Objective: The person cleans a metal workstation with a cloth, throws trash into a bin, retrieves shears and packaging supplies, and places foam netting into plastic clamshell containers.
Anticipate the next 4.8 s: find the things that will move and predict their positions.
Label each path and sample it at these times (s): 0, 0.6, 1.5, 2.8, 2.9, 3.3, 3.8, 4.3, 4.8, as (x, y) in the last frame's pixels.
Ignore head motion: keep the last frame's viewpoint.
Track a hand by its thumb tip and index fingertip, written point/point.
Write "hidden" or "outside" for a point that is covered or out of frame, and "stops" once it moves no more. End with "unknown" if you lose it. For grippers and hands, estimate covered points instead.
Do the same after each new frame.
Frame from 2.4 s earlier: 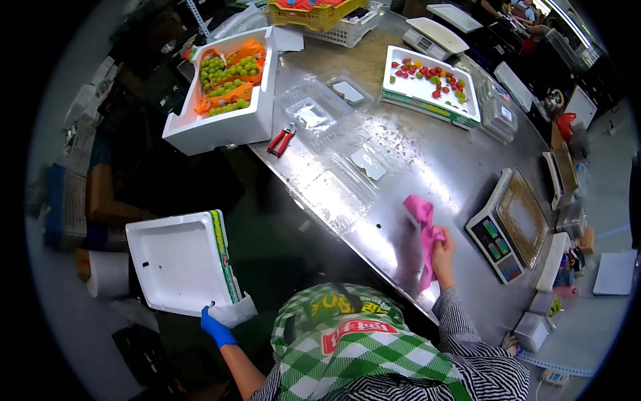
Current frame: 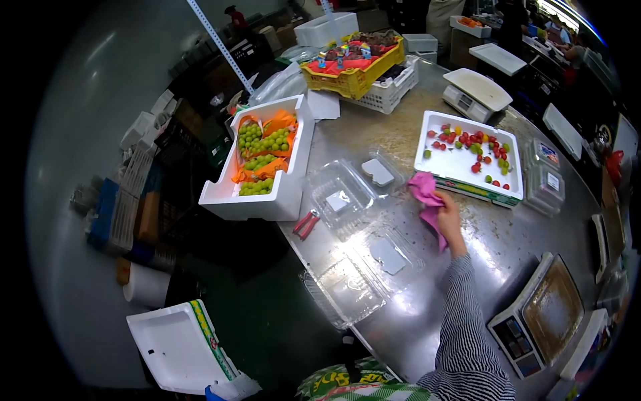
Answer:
pink cloth: (429, 200) (382, 123) stops
empty white foam tray with green edge: (180, 348) (197, 342) (254, 290) (138, 321) (143, 330) (153, 377) outside outside outside
white foam netting: (238, 387) (249, 386) (276, 375) (182, 371) (178, 382) (189, 397) outside outside outside
clear plastic clamshell container: (363, 276) (363, 276) (437, 251) hidden hidden hidden hidden hidden hidden
left hand: (214, 383)/(219, 378) (220, 379)/(227, 374) (246, 351)/(246, 344) (159, 360)/(167, 355) (158, 373)/(163, 370) (172, 398)/(178, 398) outside outside outside
right hand: (438, 205)/(432, 191) (364, 211)/(366, 187) (459, 261)/(466, 251) (171, 313)/(173, 299) (162, 319)/(164, 309) (147, 334)/(151, 330) (152, 331)/(155, 331) (161, 363)/(163, 361) (161, 365)/(162, 363)

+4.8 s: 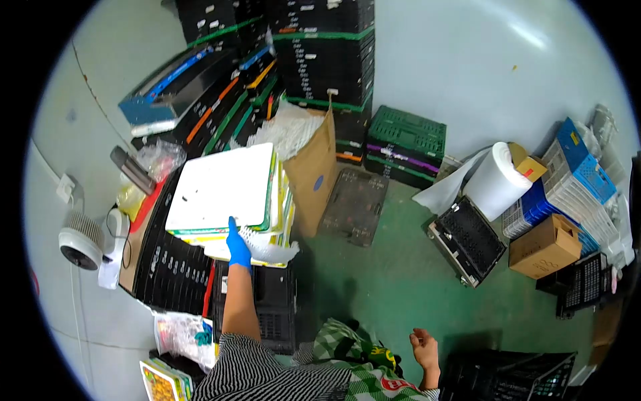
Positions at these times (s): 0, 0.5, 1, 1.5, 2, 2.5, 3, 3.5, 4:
white foam netting: (268, 248) (434, 317) (524, 352) outside outside hidden hidden hidden hidden
left hand: (230, 218)/(242, 217) (436, 295)/(440, 292) (511, 321)/(513, 330) outside outside unknown
right hand: (413, 337)/(416, 331) (450, 347)/(481, 320) (520, 364)/(519, 358) outside outside unknown

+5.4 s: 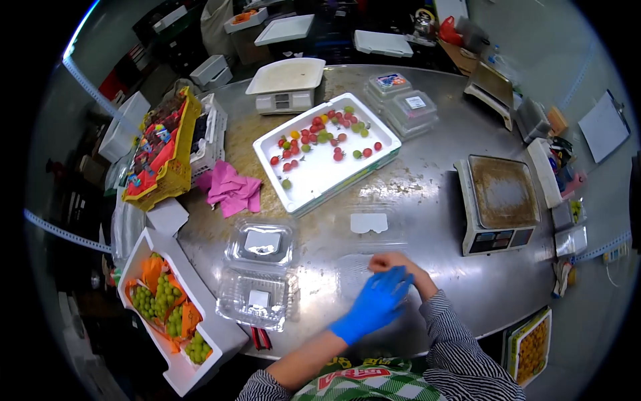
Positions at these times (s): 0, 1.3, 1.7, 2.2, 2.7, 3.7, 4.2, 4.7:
pink cloth: (230, 188) (230, 188) (230, 188) (230, 188) (230, 188) (229, 188) (226, 224) (176, 244)
clear plastic clamshell container: (258, 273) (258, 273) (258, 273) (248, 277) (286, 278) (276, 270) (269, 276) (270, 288)
left hand: (400, 300)/(409, 276) (398, 355)/(421, 340) outside outside (191, 357)/(173, 343) (247, 188)/(224, 176) (237, 222)/(236, 218) (186, 239)/(185, 227)
right hand: (373, 268)/(374, 267) (294, 279)/(297, 276) (291, 278)/(288, 268) (270, 297)/(278, 292) (315, 288)/(323, 275) (309, 294)/(314, 271) (308, 295)/(310, 271) (311, 301)/(314, 279)

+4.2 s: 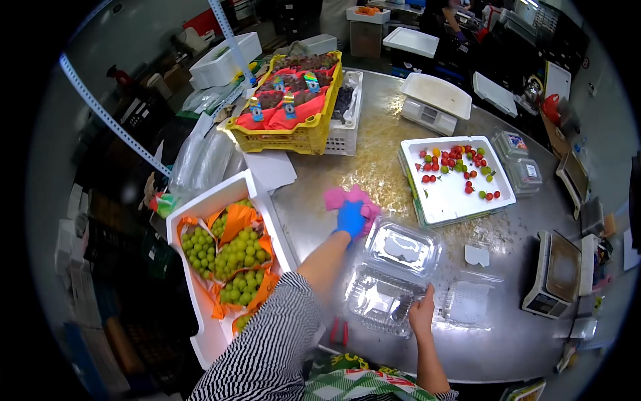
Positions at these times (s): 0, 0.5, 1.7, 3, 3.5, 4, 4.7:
pink cloth: (352, 207) (289, 205) (214, 290) hidden hidden hidden hidden
clear plastic clamshell container: (393, 276) (391, 288) (325, 364) hidden hidden hidden hidden
left hand: (364, 210)/(361, 205) (303, 204)/(308, 191) (219, 353)/(210, 347) (145, 389)/(139, 383) (136, 381)/(134, 377) (121, 366)/(121, 364) (96, 296)/(97, 294)
right hand: (420, 304)/(430, 283) (419, 310)/(431, 290) (287, 370)/(281, 361) (259, 336)/(267, 323) (207, 368)/(213, 369) (121, 356)/(114, 349) (95, 253)/(92, 245)

